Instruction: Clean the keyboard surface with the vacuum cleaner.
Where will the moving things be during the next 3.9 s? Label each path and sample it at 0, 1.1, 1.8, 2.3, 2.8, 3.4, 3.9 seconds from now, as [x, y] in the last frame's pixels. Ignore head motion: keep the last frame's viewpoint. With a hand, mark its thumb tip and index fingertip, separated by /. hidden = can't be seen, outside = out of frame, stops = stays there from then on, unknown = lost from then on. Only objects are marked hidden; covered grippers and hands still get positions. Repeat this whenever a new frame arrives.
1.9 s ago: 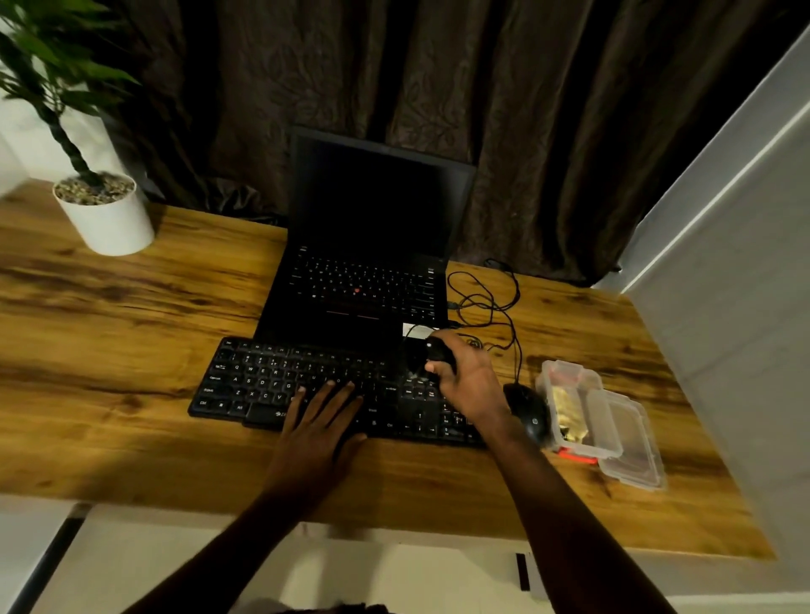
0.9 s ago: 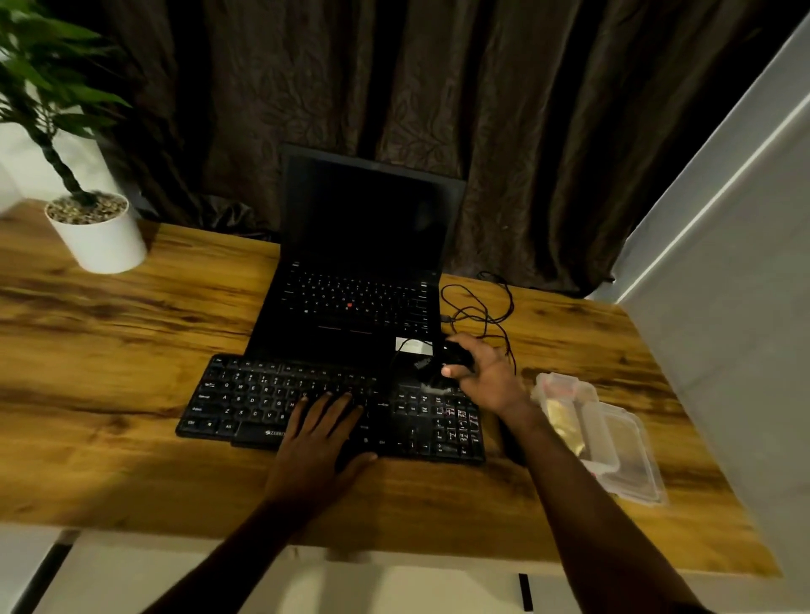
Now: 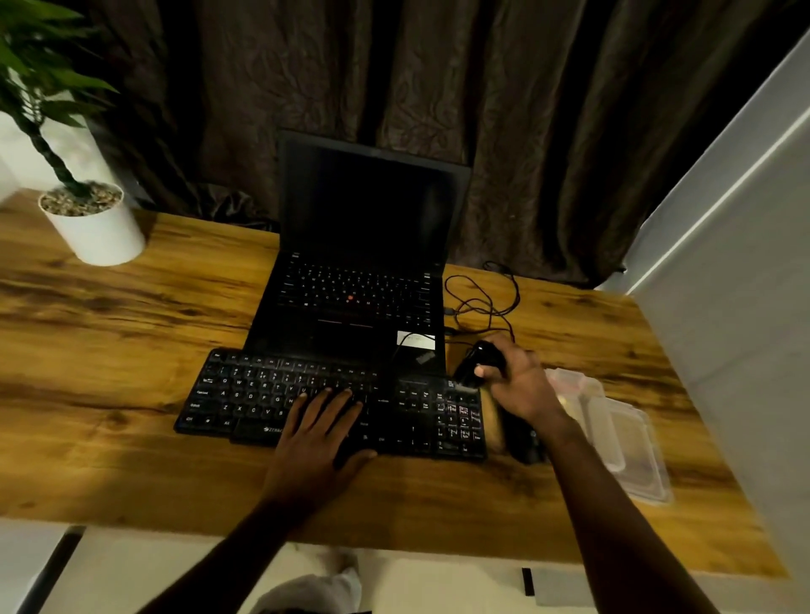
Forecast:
small black keyboard cleaning brush: [482, 362] [468, 366] [488, 370] [485, 370] [461, 374] [484, 376] [486, 381]
right hand: [476, 370]/[474, 345] [463, 376]/[460, 352] [490, 378]/[484, 357] [484, 381]/[479, 359] [459, 382]/[456, 356] [484, 387]/[480, 363] [486, 394]/[483, 369]

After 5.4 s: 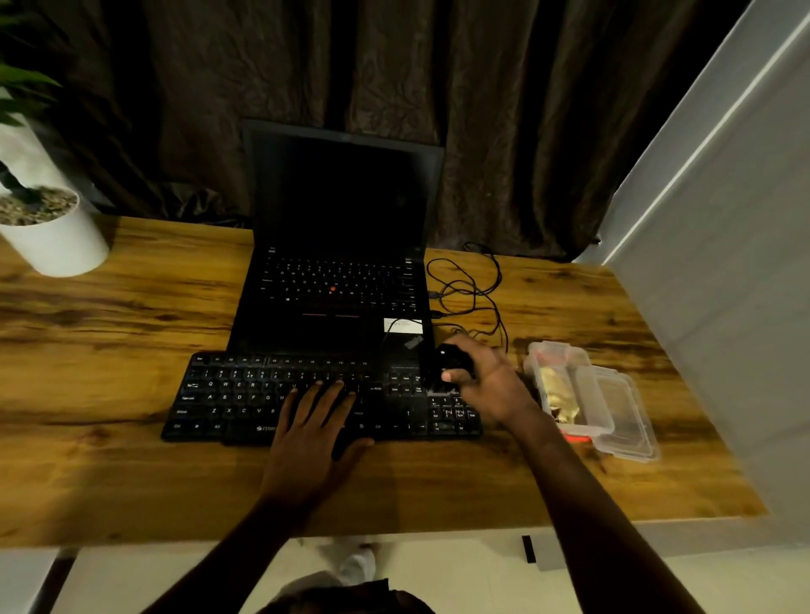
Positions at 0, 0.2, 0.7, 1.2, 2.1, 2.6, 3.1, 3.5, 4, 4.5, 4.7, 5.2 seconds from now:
small black keyboard cleaning brush: [448, 362] [483, 365] [480, 367] [467, 362] [458, 361] [458, 373] [460, 368] [482, 371] [497, 371] [471, 387] [474, 375] [468, 386]
right hand: [448, 377]/[440, 348] [483, 378]/[478, 344] [482, 379]/[475, 349] [472, 374]/[462, 345] [455, 370]/[450, 347] [454, 383]/[448, 361] [458, 379]/[452, 356] [484, 382]/[473, 355] [502, 384]/[491, 357] [471, 397]/[464, 376] [471, 384]/[469, 362] [461, 398]/[459, 372]

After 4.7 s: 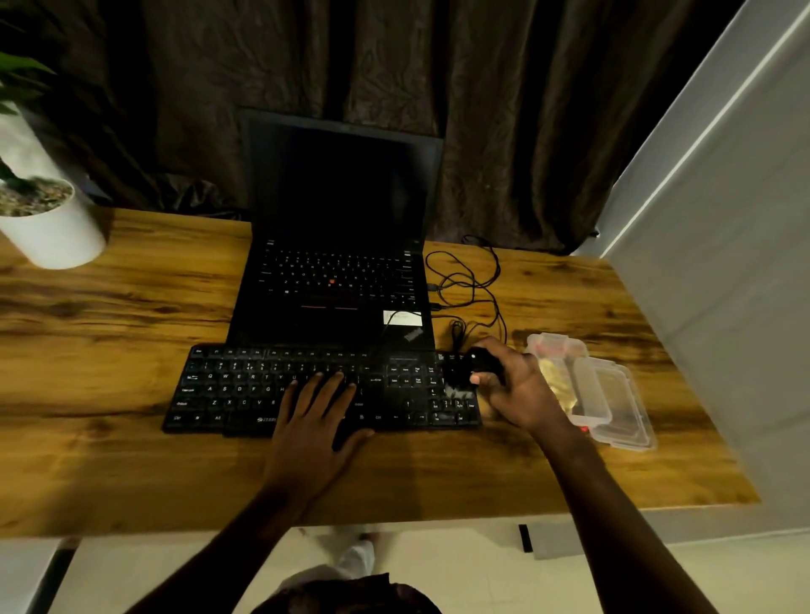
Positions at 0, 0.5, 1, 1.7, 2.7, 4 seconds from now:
small black keyboard cleaning brush: [473, 366] [467, 377] [458, 381] [471, 380] [464, 370] [469, 367]
right hand: [471, 375]/[469, 354] [461, 388]/[459, 363] [457, 394]/[447, 367] [465, 395]/[460, 366] [459, 379]/[454, 352] [469, 370]/[466, 354]

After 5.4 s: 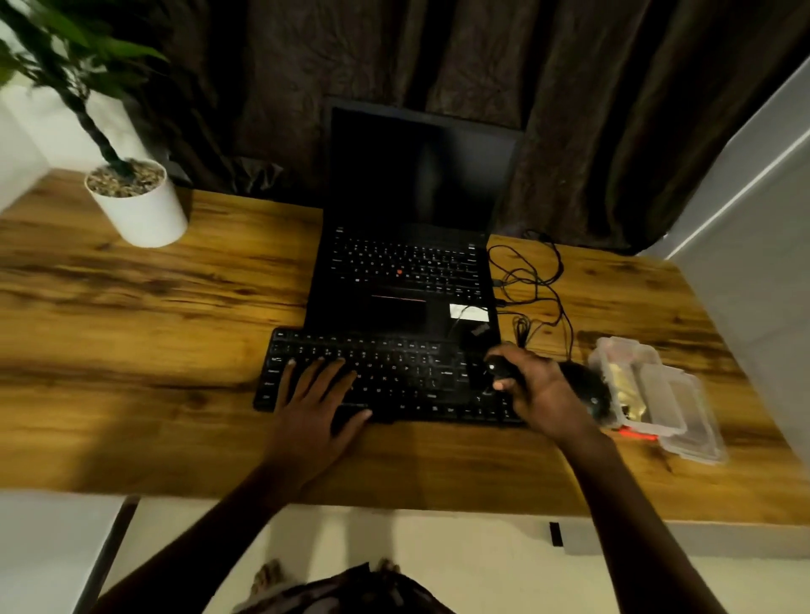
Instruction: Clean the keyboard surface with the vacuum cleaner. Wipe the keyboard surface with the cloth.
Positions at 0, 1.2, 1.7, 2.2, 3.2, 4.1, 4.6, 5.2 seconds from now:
small black keyboard cleaning brush: [501, 371] [415, 335] [424, 341] [496, 362] [575, 421] [574, 452] stops
yellow cloth: [626, 391] [626, 391] [626, 391] [626, 391] [626, 391] [626, 391] [624, 390] [582, 327]
left hand: [366, 411]/[349, 375] [314, 388]/[311, 372] [393, 336]/[394, 332] [482, 331]/[481, 333] [576, 384]/[577, 390] [602, 401]/[607, 388] [619, 437]/[634, 399] [575, 318]/[566, 319]
right hand: [497, 381]/[485, 358] [411, 349]/[406, 320] [440, 341]/[444, 328] [499, 351]/[491, 348] [576, 418]/[586, 403] [657, 391]/[655, 392] [621, 390]/[632, 381] [586, 321]/[583, 311]

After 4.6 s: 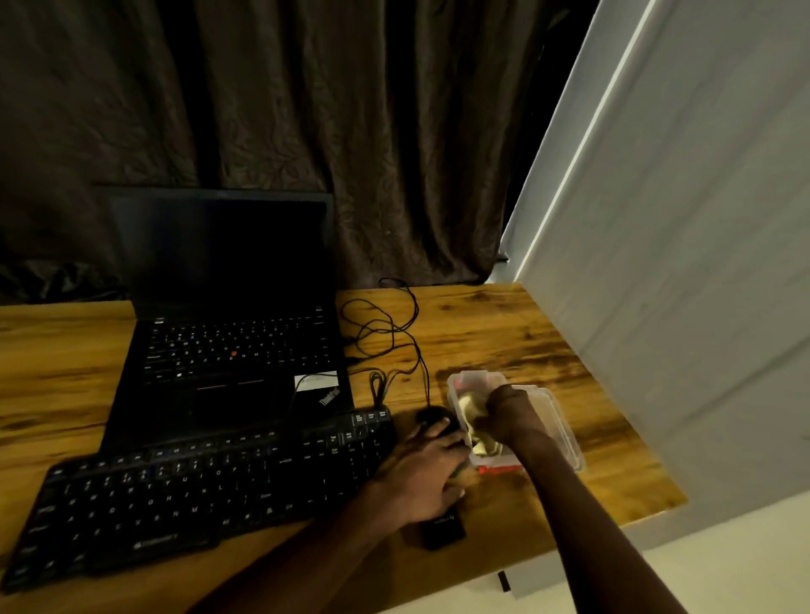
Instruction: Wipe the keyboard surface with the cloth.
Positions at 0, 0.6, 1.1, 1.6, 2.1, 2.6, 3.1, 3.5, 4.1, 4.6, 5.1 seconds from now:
yellow cloth: [477, 423] [377, 385] [206, 463] [153, 443] [102, 461] [112, 469] [40, 484] [29, 488] [81, 475] [79, 479] [70, 476]
left hand: [467, 481]/[477, 434] [366, 378]/[370, 377] [210, 408]/[228, 422] [135, 406]/[139, 415] [110, 433]/[138, 432] [38, 575]/[52, 442] [22, 594]/[39, 446] [16, 601]/[35, 440] unknown
right hand: [477, 424]/[488, 410] [391, 374]/[391, 363] [201, 447]/[204, 425] [164, 447]/[202, 424] [85, 467]/[124, 432] [106, 501]/[128, 463] [61, 510]/[52, 473] [47, 526]/[44, 482] [95, 501]/[101, 470] [91, 496]/[100, 466] [87, 500]/[89, 469]

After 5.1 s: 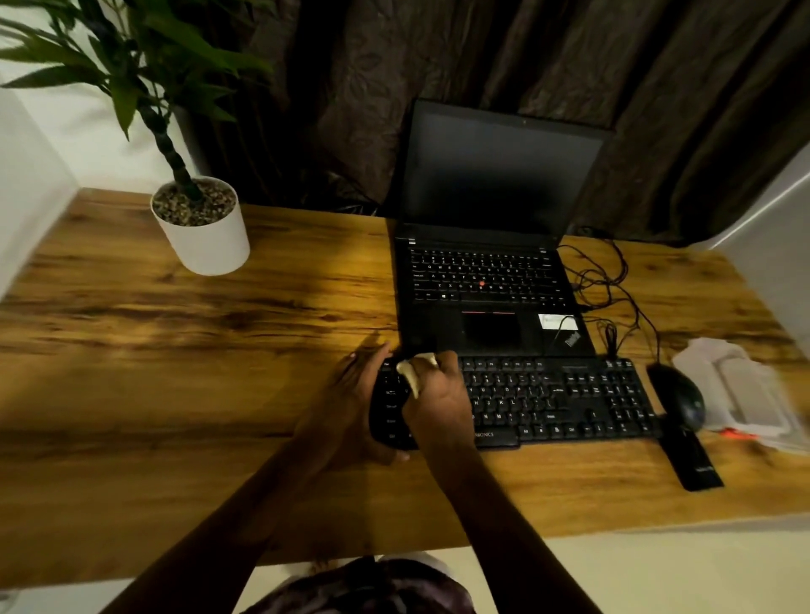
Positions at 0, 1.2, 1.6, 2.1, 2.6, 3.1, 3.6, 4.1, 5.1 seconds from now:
yellow cloth: [414, 371] [454, 369] [458, 369] [453, 370] [473, 370] [513, 369] [546, 369] [540, 374] [481, 384]
right hand: [419, 392]/[410, 366] [456, 390]/[447, 360] [462, 388]/[452, 361] [445, 378]/[446, 360] [476, 392]/[468, 362] [515, 398]/[509, 363] [546, 387]/[548, 368] [536, 399]/[539, 373] [477, 412]/[481, 378]

